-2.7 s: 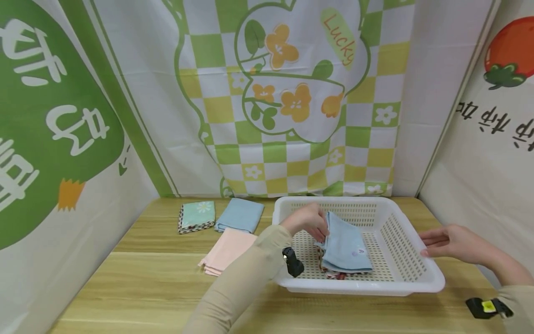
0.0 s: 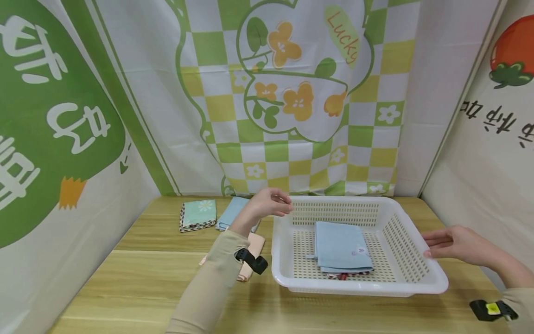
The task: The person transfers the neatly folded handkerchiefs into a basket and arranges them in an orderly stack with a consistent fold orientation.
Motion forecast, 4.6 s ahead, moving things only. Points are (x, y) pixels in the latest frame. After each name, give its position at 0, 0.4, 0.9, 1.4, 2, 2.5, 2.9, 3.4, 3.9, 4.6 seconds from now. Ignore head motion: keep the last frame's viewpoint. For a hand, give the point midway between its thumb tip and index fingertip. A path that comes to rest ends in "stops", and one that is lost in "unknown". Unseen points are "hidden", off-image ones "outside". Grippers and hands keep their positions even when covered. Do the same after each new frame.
left hand: (284, 204) (275, 204) (265, 206) (255, 208) (247, 213) (238, 217) (231, 221) (225, 225) (218, 229) (215, 232)

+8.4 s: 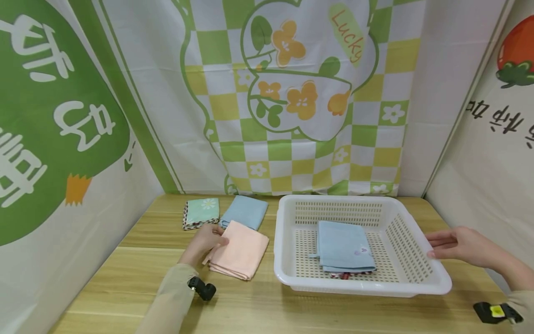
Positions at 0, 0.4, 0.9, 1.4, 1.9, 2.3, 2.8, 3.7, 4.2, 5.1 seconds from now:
pink folded handkerchief: (239, 250) (239, 250) (239, 250) (239, 251) (241, 253) (241, 254) (240, 253) (239, 245) (239, 240) (240, 230)
left hand: (220, 236) (220, 235) (219, 234) (220, 236) (222, 241) (222, 242) (222, 239) (222, 233) (223, 228) (224, 221)

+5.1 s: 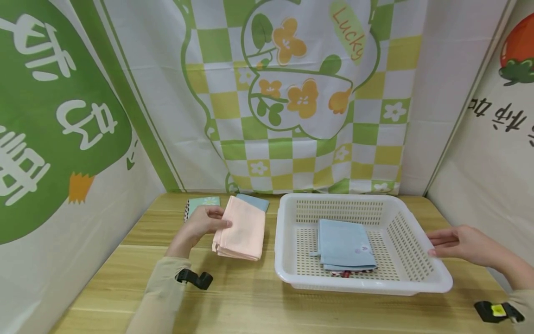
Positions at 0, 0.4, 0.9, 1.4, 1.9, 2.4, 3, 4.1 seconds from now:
pink folded handkerchief: (241, 228) (240, 224) (240, 219) (242, 213) (248, 208) (255, 203) (262, 197) (285, 196)
left hand: (225, 219) (225, 215) (224, 212) (223, 206) (230, 200) (238, 196) (247, 189) (267, 188)

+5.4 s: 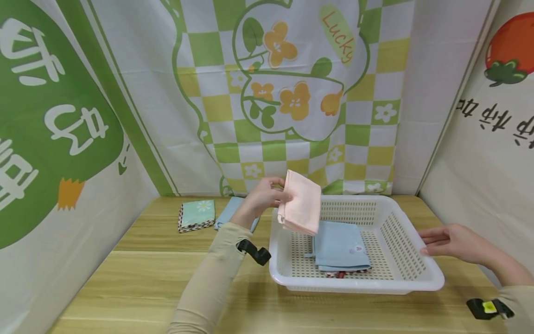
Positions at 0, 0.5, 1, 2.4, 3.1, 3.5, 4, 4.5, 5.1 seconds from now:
pink folded handkerchief: (300, 203) (309, 204) (318, 206) (340, 216) (349, 221) (353, 226) (350, 235) (345, 238) (344, 239)
left hand: (284, 194) (292, 195) (301, 197) (322, 205) (332, 209) (337, 213) (334, 221) (324, 223) (321, 224)

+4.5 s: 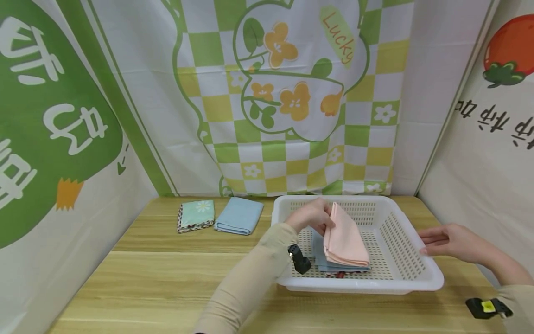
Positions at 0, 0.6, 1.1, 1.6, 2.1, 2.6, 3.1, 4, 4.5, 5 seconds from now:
left hand: (324, 223) (321, 224) (319, 224) (314, 222) (308, 210) (298, 201) (284, 195) (264, 197) (252, 201) (238, 202)

